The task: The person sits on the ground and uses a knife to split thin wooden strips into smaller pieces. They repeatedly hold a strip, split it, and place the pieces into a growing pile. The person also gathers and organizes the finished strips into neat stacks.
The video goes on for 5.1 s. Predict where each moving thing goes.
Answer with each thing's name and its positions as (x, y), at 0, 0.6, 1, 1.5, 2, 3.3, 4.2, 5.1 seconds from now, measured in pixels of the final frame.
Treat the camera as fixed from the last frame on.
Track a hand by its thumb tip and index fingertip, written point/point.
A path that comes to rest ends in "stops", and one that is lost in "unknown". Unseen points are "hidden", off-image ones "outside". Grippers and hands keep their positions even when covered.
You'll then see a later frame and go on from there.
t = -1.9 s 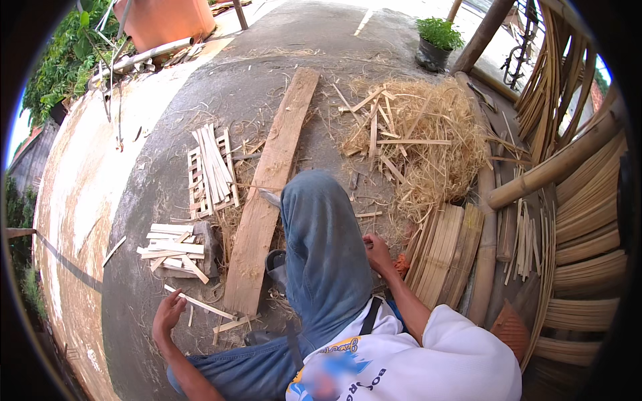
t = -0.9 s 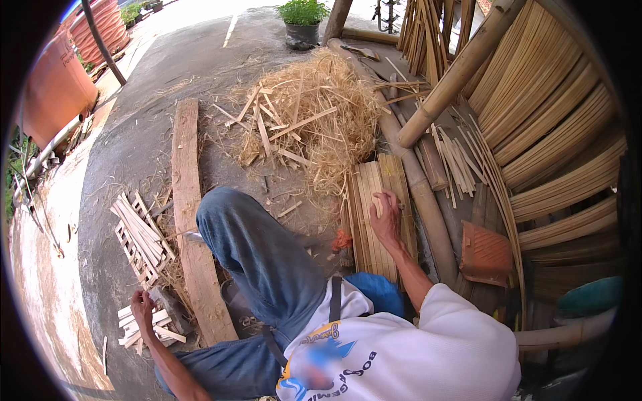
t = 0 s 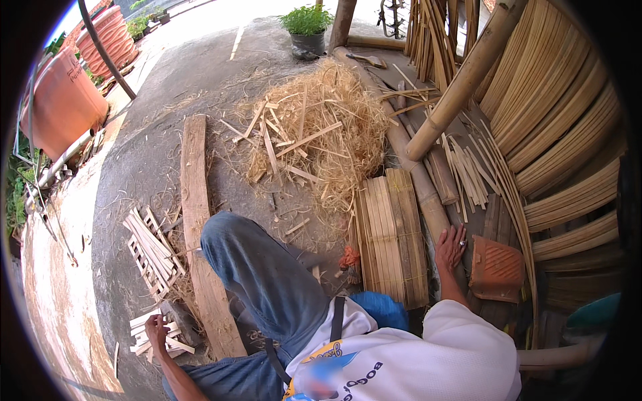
left hand: (158, 315)/(160, 317) (158, 323)/(161, 326) (158, 338)/(161, 341) (159, 337)/(162, 341) (160, 334)/(162, 337) (172, 373)/(170, 364) (187, 369)/(186, 366) (182, 325)/(178, 320)
right hand: (446, 232)/(455, 227) (447, 233)/(456, 227) (449, 234)/(457, 229) (448, 234)/(457, 228) (448, 233)/(456, 228) (444, 229)/(455, 222) (442, 235)/(454, 221) (433, 240)/(450, 225)

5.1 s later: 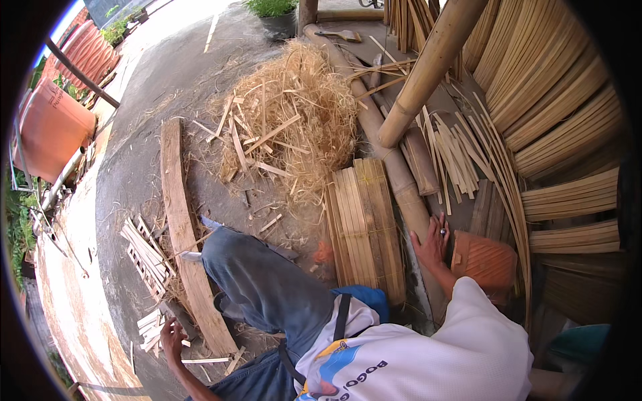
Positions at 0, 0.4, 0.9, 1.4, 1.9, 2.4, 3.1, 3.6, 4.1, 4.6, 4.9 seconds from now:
left hand: (176, 323)/(173, 318) (169, 285)/(167, 280) (381, 209)/(365, 180) (415, 197)/(370, 177) (418, 202)/(368, 176) (416, 201)/(368, 176) (414, 205)/(370, 178) (409, 207)/(367, 179) (414, 214)/(371, 187) (417, 213)/(373, 186) unknown
right hand: (414, 233)/(434, 216) (410, 234)/(430, 217) (409, 233)/(431, 217) (407, 234)/(427, 220) (406, 234)/(426, 222) (405, 233)/(425, 221) (413, 234)/(429, 223) (432, 123)/(433, 123) (410, 87)/(409, 86) (405, 86)/(405, 84) (406, 84)/(406, 82)

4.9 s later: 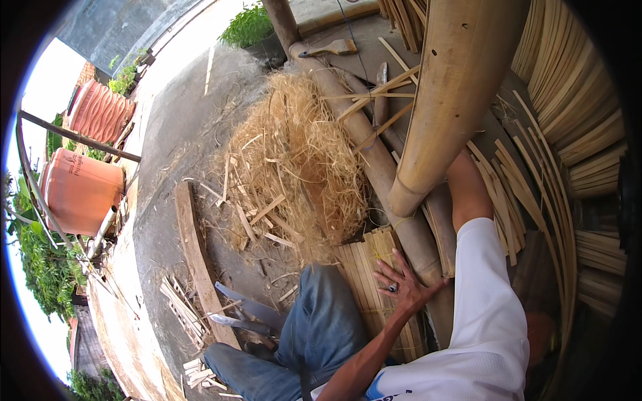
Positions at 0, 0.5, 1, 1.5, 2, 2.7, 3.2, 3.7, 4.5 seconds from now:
long tan bamboo strip: hidden (414, 99) (539, 243) (201, 289) (201, 390) outside outside (209, 399) (198, 389)
pale bamboo strip: hidden hidden (235, 400) (235, 400) (235, 400) (235, 400) outside (210, 393) (199, 385)
right hand: (425, 99)/(424, 95) (494, 101)/(496, 98) unknown

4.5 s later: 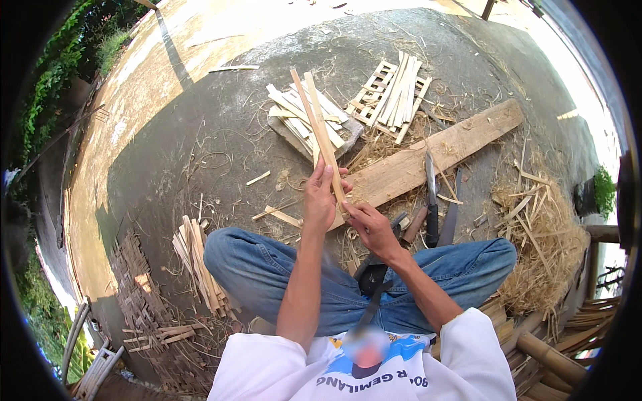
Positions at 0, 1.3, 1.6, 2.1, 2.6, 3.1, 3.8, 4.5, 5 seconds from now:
long tan bamboo strip: (320, 134) (336, 143) (398, 144) (436, 190) (434, 195) (407, 197) (330, 203) (322, 207) (334, 190)
pale bamboo strip: (322, 132) (334, 146) (397, 148) (434, 191) (432, 197) (405, 199) (328, 205) (319, 208) (330, 192)
black-handled knife: (432, 197) (432, 197) (432, 197) (432, 197) (432, 197) (432, 197) (432, 197) (431, 196) (445, 190)
left hand: (328, 167)/(328, 154) (342, 170)/(349, 167) (377, 188)/(383, 181) (396, 215)/(405, 215) (393, 220)/(402, 211) (364, 210)/(367, 203) (363, 196)/(362, 185) (346, 194)/(342, 190) (361, 177)/(357, 179)
right hand: (352, 222)/(344, 202) (354, 224)/(354, 204) (412, 180)/(409, 173) (469, 169)/(463, 163) (466, 178)/(468, 169) (441, 187)/(438, 187) (381, 181)/(380, 183) (425, 210)/(436, 210) (434, 197)/(435, 205)

